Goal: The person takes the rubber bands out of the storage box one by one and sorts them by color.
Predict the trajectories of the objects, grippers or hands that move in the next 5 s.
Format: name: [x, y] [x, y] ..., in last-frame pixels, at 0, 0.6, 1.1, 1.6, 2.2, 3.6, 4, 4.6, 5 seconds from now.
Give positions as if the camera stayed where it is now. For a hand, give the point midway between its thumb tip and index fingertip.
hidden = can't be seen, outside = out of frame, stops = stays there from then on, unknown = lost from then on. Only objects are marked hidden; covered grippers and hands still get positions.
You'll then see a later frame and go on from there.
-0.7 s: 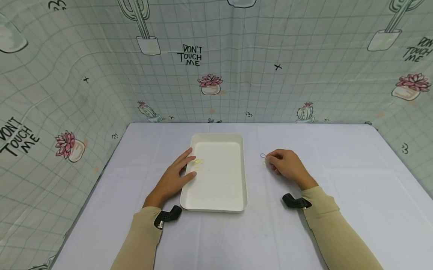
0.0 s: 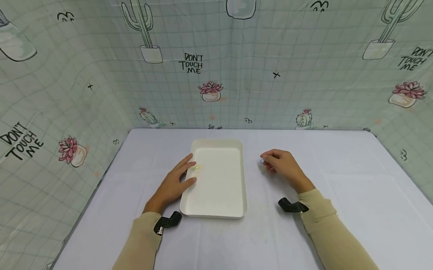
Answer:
yellow rubber band: [202, 167] [202, 167] [202, 167] [202, 167] [202, 167] [203, 162] [213, 154] [230, 155] [241, 157]
right hand: [262, 157] [243, 148] [224, 146] [208, 156] [205, 163] [206, 159] [215, 151] [231, 153] [243, 154]

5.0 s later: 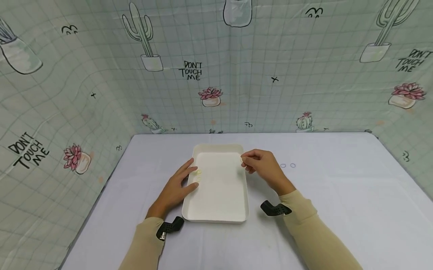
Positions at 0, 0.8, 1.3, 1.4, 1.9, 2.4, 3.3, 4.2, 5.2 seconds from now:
yellow rubber band: [242, 160] [267, 168] [270, 169] [272, 168] [279, 169] [275, 171] stops
right hand: [243, 158] [268, 166] [271, 166] [273, 166] [280, 167] [276, 169] stops

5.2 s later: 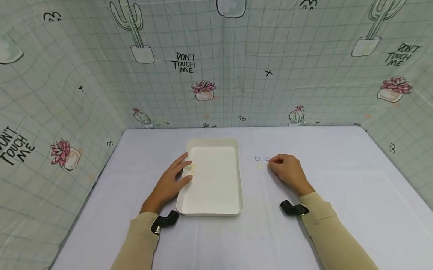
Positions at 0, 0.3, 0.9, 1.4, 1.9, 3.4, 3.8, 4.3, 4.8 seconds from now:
right hand: [270, 164] [270, 164] [271, 162] [271, 162] [269, 163] [246, 151] [232, 148] [219, 149] [211, 151]

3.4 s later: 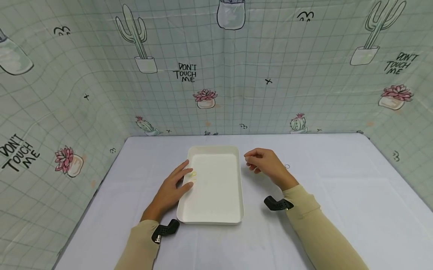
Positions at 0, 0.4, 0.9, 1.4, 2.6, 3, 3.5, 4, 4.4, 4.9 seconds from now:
yellow rubber band: [194, 173] [194, 173] [194, 173] [194, 173] [194, 173] [194, 173] [194, 172] [197, 168] [198, 164] [207, 162]
right hand: [246, 158] [233, 155] [220, 156] [212, 158] [196, 171] [196, 171] [198, 172] [200, 168] [200, 163] [209, 161]

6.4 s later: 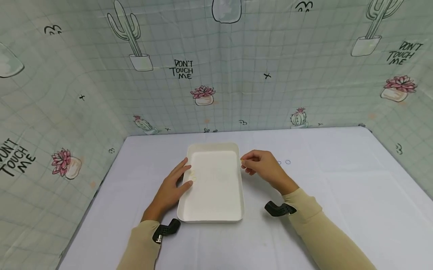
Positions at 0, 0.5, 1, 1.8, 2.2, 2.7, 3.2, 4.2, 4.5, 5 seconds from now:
yellow rubber band: [242, 162] [264, 159] [278, 160] [282, 166] [281, 168] stops
right hand: [243, 162] [265, 159] [279, 158] [283, 164] [282, 165] [281, 166] [281, 166] [279, 165] [279, 166] [283, 164]

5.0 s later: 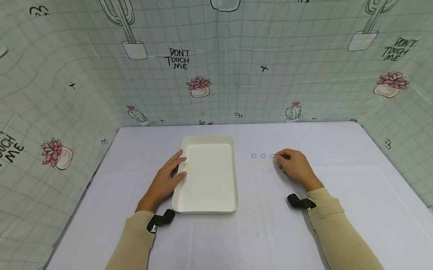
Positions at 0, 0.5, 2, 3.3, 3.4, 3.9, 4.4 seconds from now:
right hand: [277, 157] [278, 154] [276, 155] [234, 143] [230, 142] [211, 143] [199, 152]

